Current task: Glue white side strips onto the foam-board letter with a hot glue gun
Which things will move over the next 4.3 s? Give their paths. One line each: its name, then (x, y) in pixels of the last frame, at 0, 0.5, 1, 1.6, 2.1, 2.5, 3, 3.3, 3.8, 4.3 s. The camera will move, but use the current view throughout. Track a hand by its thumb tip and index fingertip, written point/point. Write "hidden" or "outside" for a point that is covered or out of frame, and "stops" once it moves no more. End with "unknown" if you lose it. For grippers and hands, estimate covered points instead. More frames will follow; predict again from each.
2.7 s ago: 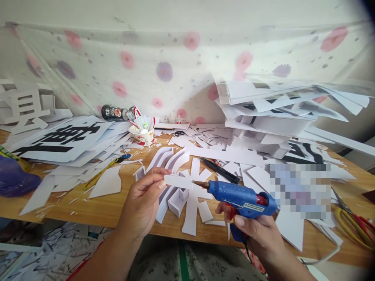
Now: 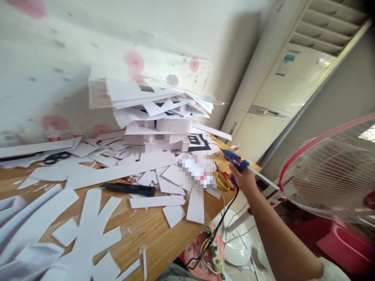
blue hot glue gun: (236, 161) (247, 163) hidden hidden hidden hidden hidden hidden hidden hidden
short white foam strip: hidden hidden outside outside (32, 262) (34, 268) (46, 268) (48, 268) (50, 255) (38, 258)
right hand: (227, 164)/(228, 176) (244, 163)/(247, 162) (141, 191)/(131, 186) (77, 219)/(72, 226) (84, 214)/(79, 218) (81, 225)/(72, 232) (72, 250)/(63, 258) (71, 253)/(61, 259) (71, 249)/(58, 263) (64, 247)/(47, 264)

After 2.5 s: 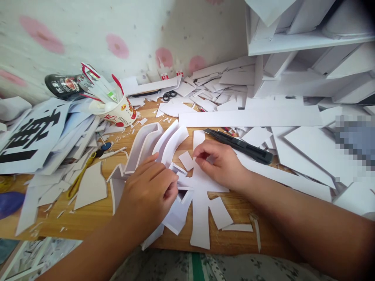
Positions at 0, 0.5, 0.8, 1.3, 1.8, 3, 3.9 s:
short white foam strip: (179, 179) (183, 179) (184, 179) (183, 171) (178, 171) (179, 175) (182, 163)
right hand: (199, 159)/(195, 163) (193, 172)/(188, 175) (192, 174)/(187, 175) (193, 172)/(186, 177) (190, 170)/(183, 176) (185, 172)/(188, 173) (187, 170)/(188, 173)

